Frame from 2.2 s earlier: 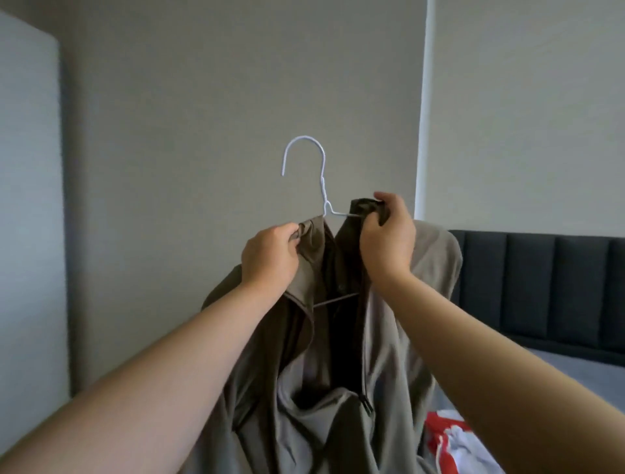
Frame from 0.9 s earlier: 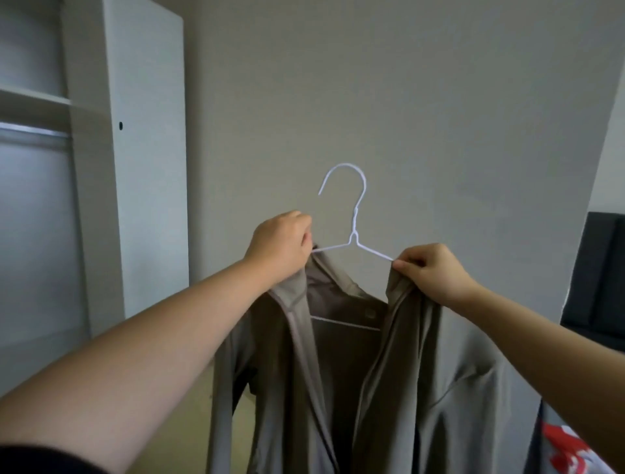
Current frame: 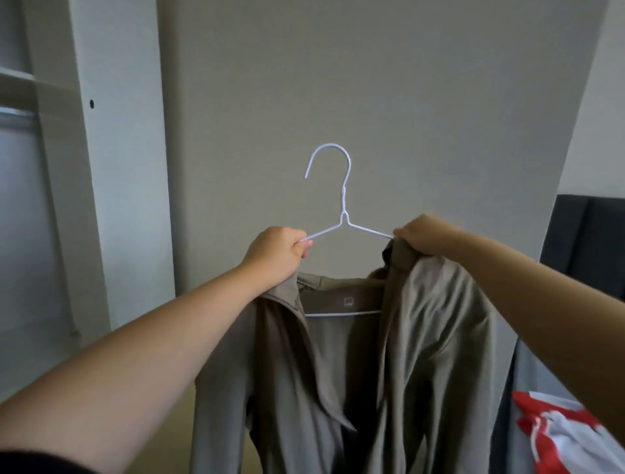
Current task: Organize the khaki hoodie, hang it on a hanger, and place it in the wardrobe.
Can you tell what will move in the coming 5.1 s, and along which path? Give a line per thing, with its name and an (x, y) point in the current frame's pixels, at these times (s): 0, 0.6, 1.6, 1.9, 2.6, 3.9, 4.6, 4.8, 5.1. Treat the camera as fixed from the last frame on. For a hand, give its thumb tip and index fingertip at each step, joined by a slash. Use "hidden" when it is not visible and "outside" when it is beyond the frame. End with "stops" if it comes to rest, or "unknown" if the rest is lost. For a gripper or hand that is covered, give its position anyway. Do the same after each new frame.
khaki hoodie: (342, 386) (364, 379) outside outside outside outside outside outside outside
white wire hanger: (344, 215) (388, 195) outside outside outside stops
left hand: (305, 239)/(301, 255) (312, 231)/(307, 235) outside outside outside outside outside outside outside
right hand: (402, 213)/(396, 226) (451, 226)/(453, 238) outside outside outside outside outside outside outside

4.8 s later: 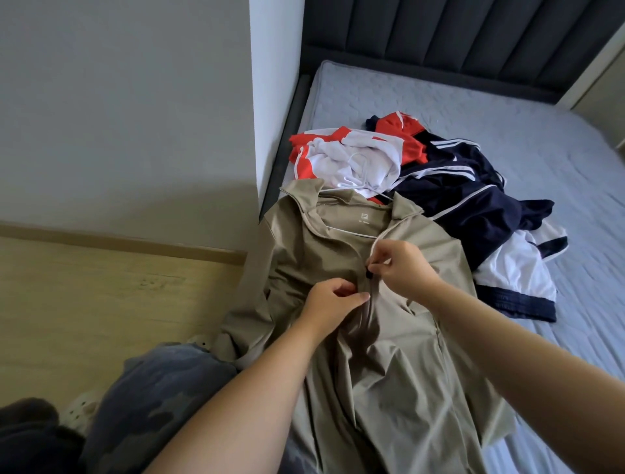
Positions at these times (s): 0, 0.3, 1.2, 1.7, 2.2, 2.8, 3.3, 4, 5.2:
khaki hoodie: (366, 337) (367, 341) (369, 345) (367, 347) (367, 347) (368, 344) (364, 339) (268, 177) outside
white wire hanger: (363, 190) (363, 190) (363, 190) (363, 190) (363, 190) (357, 227) (363, 211) outside hidden
left hand: (367, 294)/(360, 293) (366, 306)/(357, 311) (359, 323)/(343, 325) (354, 310)/(348, 314) (348, 303)/(340, 307) (338, 299)/(331, 298) (340, 282)/(337, 294) (226, 16)/outside unknown
right hand: (373, 267)/(374, 269) (370, 275)/(370, 277) (373, 251)/(371, 252) (377, 243)/(374, 244) (370, 246)/(370, 246) (366, 229)/(369, 227) (364, 210)/(357, 215) outside unknown

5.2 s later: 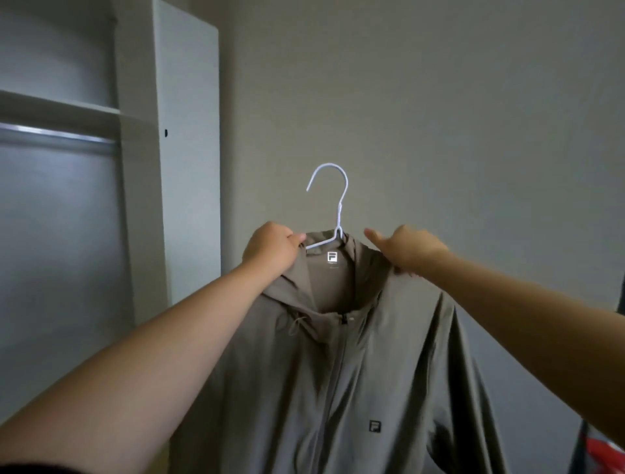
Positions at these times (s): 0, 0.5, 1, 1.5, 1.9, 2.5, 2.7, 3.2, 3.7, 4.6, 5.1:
khaki hoodie: (337, 376) (309, 366) (331, 367) (318, 377) (274, 353) (241, 365) (240, 367) (289, 403) (306, 407) (312, 408) (304, 331)
white wire hanger: (339, 231) (313, 226) (329, 218) (324, 223) (280, 203) (252, 210) (261, 217) (310, 254) (312, 258) (317, 257) (308, 251)
left hand: (299, 232)/(284, 254) (296, 243)/(271, 258) (303, 239)/(290, 247) (265, 236)/(259, 261) (216, 216)/(208, 239) (200, 218)/(191, 243) (206, 219)/(183, 245) (252, 243)/(233, 266) (251, 251)/(238, 276) (255, 282)/(260, 285) (260, 281)/(261, 281)
right hand: (365, 229)/(395, 258) (395, 209)/(401, 213) (363, 245)/(376, 256) (364, 250)/(370, 259) (323, 234)/(325, 243) (302, 231)/(311, 239) (300, 217)/(302, 241) (322, 245)/(333, 253) (332, 240)/(346, 261) (361, 273)/(364, 277) (343, 277)/(341, 277)

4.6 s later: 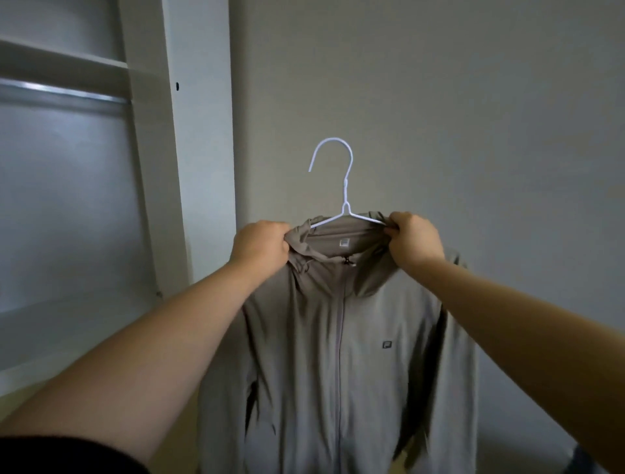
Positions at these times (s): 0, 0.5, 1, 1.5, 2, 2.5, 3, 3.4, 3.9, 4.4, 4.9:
khaki hoodie: (342, 357) (324, 342) (265, 283) (150, 268) (67, 269) (29, 231) outside outside outside outside outside
white wire hanger: (346, 206) (330, 207) (243, 86) outside (36, 44) outside outside outside outside outside hidden
left hand: (277, 236)/(282, 239) (279, 240)/(281, 239) (208, 151)/(208, 157) (85, 57)/(69, 75) outside outside outside outside outside outside (67, 83)/(53, 66)
right hand: (389, 228)/(392, 232) (364, 237)/(362, 237) (270, 156)/(265, 157) (94, 59)/(89, 51) (27, 86)/(20, 94) outside outside outside outside (8, 83)/(18, 83) (94, 85)/(110, 84)

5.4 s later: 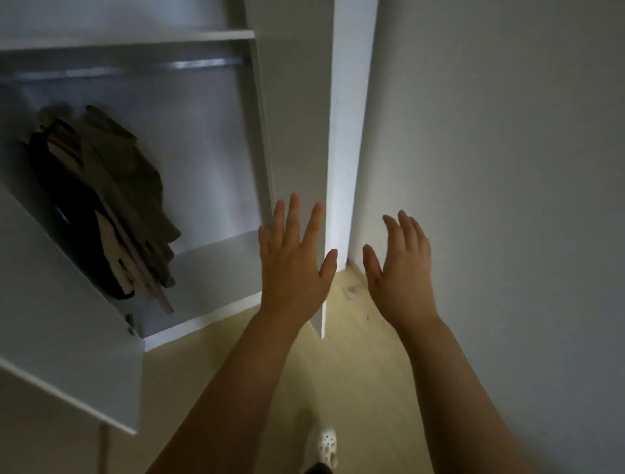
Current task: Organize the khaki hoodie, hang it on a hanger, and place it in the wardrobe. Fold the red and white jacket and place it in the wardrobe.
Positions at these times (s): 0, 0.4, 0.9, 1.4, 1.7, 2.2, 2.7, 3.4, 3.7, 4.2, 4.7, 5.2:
left hand: (341, 247)/(317, 201) outside outside outside outside outside outside outside outside outside outside outside
right hand: (364, 243)/(384, 214) outside outside outside outside outside outside outside outside outside outside outside

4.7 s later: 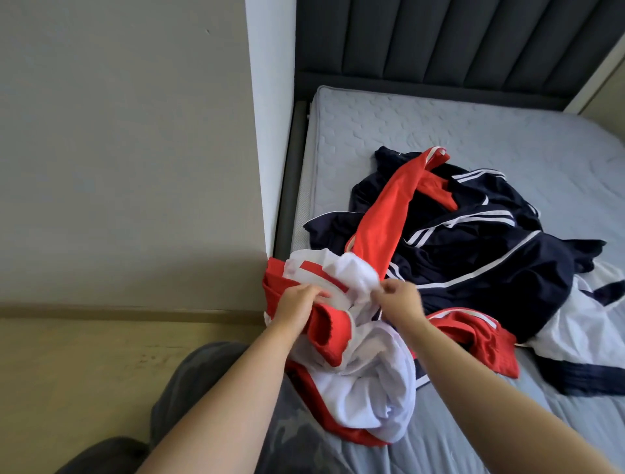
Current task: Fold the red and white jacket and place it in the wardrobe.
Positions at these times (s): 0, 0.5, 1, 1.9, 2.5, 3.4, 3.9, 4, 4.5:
red and white jacket: (347, 337) (354, 327) (357, 325) (340, 336) (350, 344) (349, 347) (353, 346) (353, 347) (352, 352)
left hand: (319, 292)/(334, 298) (293, 281)/(278, 257) (350, 306)/(342, 268) (300, 289)/(302, 270) (330, 301)/(333, 281) (333, 297)/(322, 251) (322, 292)/(313, 287) stops
right hand: (378, 296)/(377, 302) (356, 234)/(349, 245) (384, 295)/(386, 295) (354, 316)/(359, 317) (367, 268)/(351, 294) (372, 312)/(359, 300) (410, 286)/(399, 274) (425, 289)/(414, 274) (385, 298)/(382, 299)

